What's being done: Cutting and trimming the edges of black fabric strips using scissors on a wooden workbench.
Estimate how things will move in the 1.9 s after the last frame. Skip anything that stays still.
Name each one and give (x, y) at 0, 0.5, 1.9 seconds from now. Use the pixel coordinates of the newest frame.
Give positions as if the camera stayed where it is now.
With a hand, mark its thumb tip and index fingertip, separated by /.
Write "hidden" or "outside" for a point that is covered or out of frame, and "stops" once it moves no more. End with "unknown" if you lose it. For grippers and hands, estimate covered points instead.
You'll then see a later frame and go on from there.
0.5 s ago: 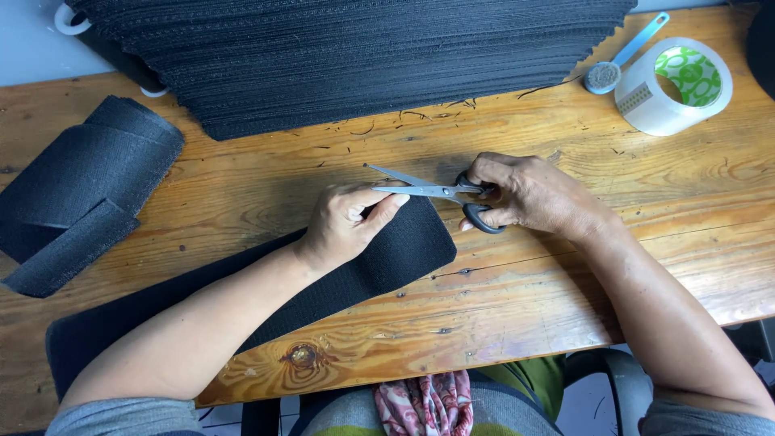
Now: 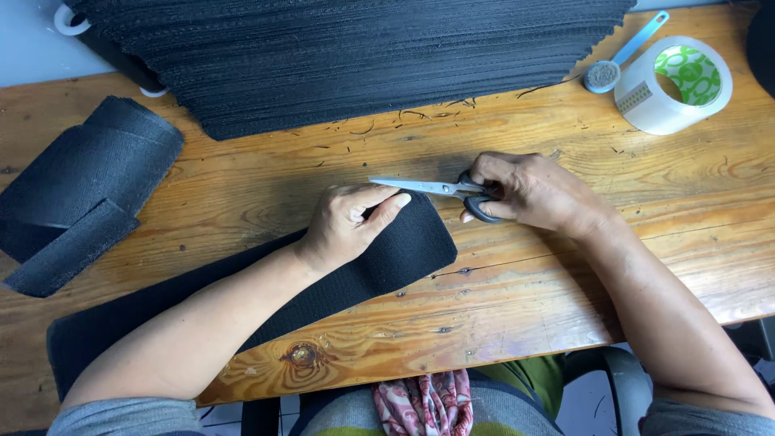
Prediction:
right hand: (475, 214)/(472, 183) (486, 218)/(482, 184) (484, 227)/(483, 197)

